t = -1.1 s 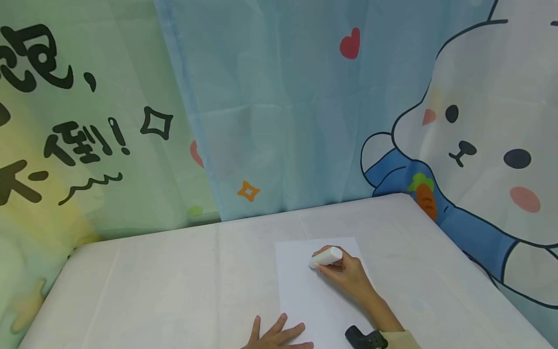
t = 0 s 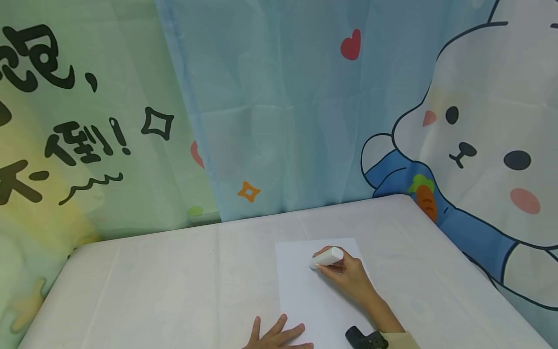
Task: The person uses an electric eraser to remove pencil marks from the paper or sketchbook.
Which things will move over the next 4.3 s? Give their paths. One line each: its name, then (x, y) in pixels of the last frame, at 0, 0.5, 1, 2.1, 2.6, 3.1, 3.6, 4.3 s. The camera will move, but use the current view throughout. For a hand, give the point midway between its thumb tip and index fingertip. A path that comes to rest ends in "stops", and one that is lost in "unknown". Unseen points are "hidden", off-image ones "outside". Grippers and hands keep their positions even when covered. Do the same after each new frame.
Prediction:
white electric eraser: (327, 257) (330, 255) (332, 254) (336, 244) (326, 245) (324, 245) (321, 247) (320, 248)
right hand: (335, 254) (338, 253) (339, 252) (344, 239) (334, 240) (333, 241) stops

